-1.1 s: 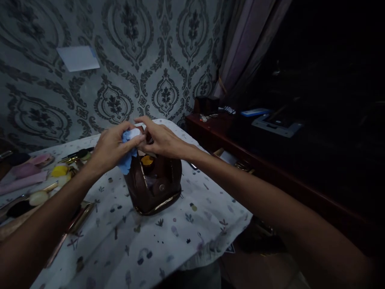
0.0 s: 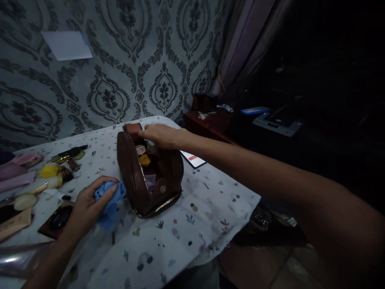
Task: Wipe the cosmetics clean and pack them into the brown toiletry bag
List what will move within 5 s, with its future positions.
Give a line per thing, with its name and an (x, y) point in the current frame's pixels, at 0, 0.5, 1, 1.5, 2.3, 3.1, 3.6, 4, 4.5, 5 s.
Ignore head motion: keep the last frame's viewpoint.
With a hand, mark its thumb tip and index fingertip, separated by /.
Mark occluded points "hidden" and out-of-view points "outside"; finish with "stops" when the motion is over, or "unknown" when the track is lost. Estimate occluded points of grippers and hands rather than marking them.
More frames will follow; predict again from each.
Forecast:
blue cleaning cloth: (110, 203) (113, 213) (116, 219) (116, 220) (116, 220) (116, 220) (114, 223) (64, 225) (48, 213) (62, 208)
square gold compact with black centre: (59, 219) (59, 219) (59, 219) (59, 219) (59, 219) (59, 219) (59, 219) (61, 219) (63, 218) (70, 215)
left hand: (119, 186)/(116, 186) (121, 197)/(119, 196) (125, 201)/(125, 203) (125, 202)/(126, 204) (126, 202)/(127, 202) (125, 204)/(124, 200) (122, 207)/(120, 208) (68, 200)/(71, 201) (47, 205)/(53, 201) (66, 206)/(66, 201)
right hand: (150, 142)/(138, 140) (149, 142)/(144, 142) (144, 143)/(140, 146) (150, 149)/(140, 142) (146, 144)/(144, 141) (146, 148)/(142, 147) (146, 113)/(150, 124) (88, 269)/(111, 261) (68, 230)/(75, 206) (61, 244)/(74, 200)

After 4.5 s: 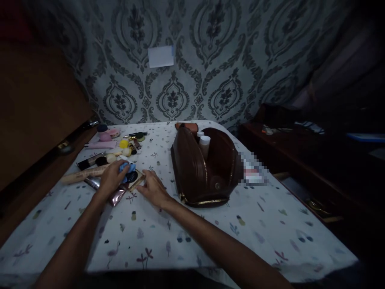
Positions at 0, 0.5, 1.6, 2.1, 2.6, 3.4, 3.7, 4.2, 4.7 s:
blue cleaning cloth: (126, 170) (132, 171) (134, 172) (134, 171) (129, 175) (126, 175) (129, 177) (131, 177) (128, 176)
square gold compact with black centre: (133, 177) (136, 178) (143, 174) (145, 170) (139, 175) (140, 174) (140, 179) (142, 177) (143, 174)
left hand: (129, 164)/(128, 164) (136, 170)/(133, 168) (138, 169)/(137, 168) (138, 168)/(137, 167) (132, 164)/(130, 167) (130, 161)/(126, 167) (137, 166)/(134, 171) (137, 170)/(136, 171) (131, 164)/(134, 166)
right hand: (136, 187)/(140, 173) (130, 194)/(140, 169) (139, 186)/(150, 159) (141, 181)/(148, 162) (142, 185)/(141, 163) (144, 184)/(144, 159) (134, 194)/(146, 160) (137, 187)/(148, 159) (138, 183)/(150, 158)

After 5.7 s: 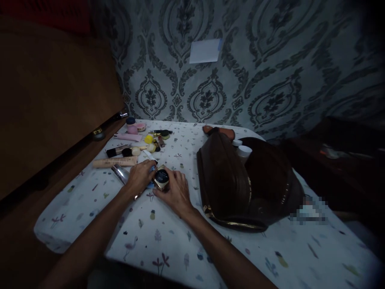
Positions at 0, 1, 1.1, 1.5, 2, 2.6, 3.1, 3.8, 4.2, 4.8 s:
blue cleaning cloth: (152, 173) (164, 183) (162, 181) (157, 174) (156, 172) (155, 172) (152, 171) (130, 165) (120, 169) (102, 175)
left hand: (155, 168)/(155, 168) (169, 182)/(172, 184) (166, 181)/(168, 183) (157, 173)/(159, 173) (157, 172)/(157, 172) (156, 171)/(157, 171) (158, 167)/(155, 169) (130, 157)/(132, 150) (101, 157)/(102, 152) (113, 166)/(111, 159)
right hand: (155, 189)/(163, 168) (161, 188)/(170, 164) (161, 187)/(169, 164) (159, 185)/(165, 165) (158, 185)/(164, 167) (159, 185)/(163, 168) (160, 184)/(164, 168) (161, 183)/(164, 168) (161, 182)/(164, 168) (163, 180)/(164, 169)

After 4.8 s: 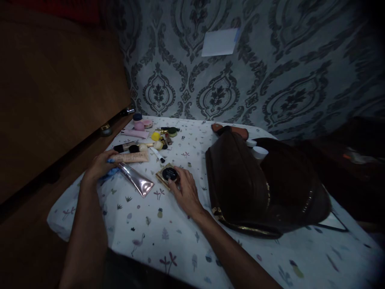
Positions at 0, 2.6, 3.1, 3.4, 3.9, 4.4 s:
blue cleaning cloth: (110, 171) hidden hidden hidden (127, 161) (125, 166)
long beige cosmetic tube: (126, 158) hidden (84, 148) stops
round gold tin: (105, 129) (105, 129) (114, 134) (120, 137) (131, 142) (140, 153)

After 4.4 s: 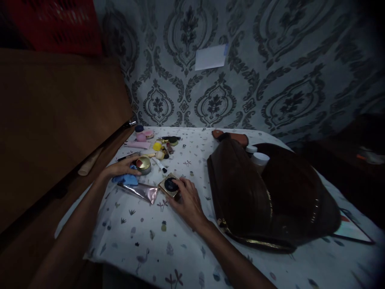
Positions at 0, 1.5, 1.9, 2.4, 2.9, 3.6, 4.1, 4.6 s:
blue cleaning cloth: (128, 178) (140, 178) (148, 187) (161, 201) (179, 182) (168, 189) (166, 188) (163, 188)
square gold compact with black centre: (170, 185) (172, 184) (172, 184) (173, 185) (179, 185) (176, 186) (180, 184) (178, 184)
round gold tin: (142, 165) (149, 170) stops
left hand: (142, 172)/(146, 158) (154, 168)/(153, 164) (163, 193)/(162, 194) (165, 184)/(162, 189) (180, 182)/(181, 175) (173, 180)/(175, 178) (172, 170)/(171, 170) (170, 170)/(170, 173)
right hand: (170, 196)/(172, 181) (171, 196)/(173, 178) (172, 197)/(174, 178) (171, 195)/(175, 177) (174, 196)/(182, 171) (172, 196)/(180, 174) (174, 192)/(184, 175) (177, 190)/(184, 176)

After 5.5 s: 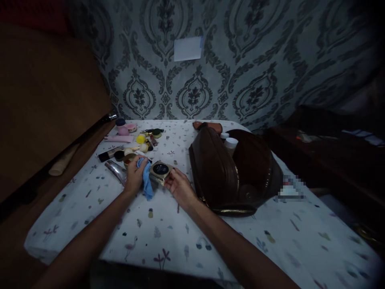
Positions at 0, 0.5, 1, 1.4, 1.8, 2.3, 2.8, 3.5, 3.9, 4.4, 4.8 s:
blue cleaning cloth: (147, 178) (148, 181) (148, 183) (146, 186) (144, 190) (145, 184) (146, 181) (159, 169) (145, 165) (154, 159) (156, 163)
square gold compact with black centre: (160, 171) (163, 173) (163, 177) (163, 182) (161, 183) (154, 182) (152, 192) (168, 169) (161, 173) (160, 173) (167, 169)
left hand: (148, 158)/(147, 162) (153, 159)/(157, 159) (154, 160)/(153, 168) (160, 165)/(160, 167) (160, 175)/(162, 169) (157, 168)/(154, 165) (159, 170)/(156, 164) (165, 171)/(166, 163) (155, 161)/(152, 160) (154, 165)/(158, 162) (161, 170)/(162, 161)
right hand: (170, 168)/(169, 169) (170, 167)/(172, 168) (170, 166)/(167, 171) (165, 174)/(163, 166) (167, 171)/(167, 165) (152, 198)/(157, 165) (147, 213)/(151, 167) (175, 167)/(172, 168) (173, 166)/(167, 172) (171, 171)/(167, 173) (177, 166)/(175, 164)

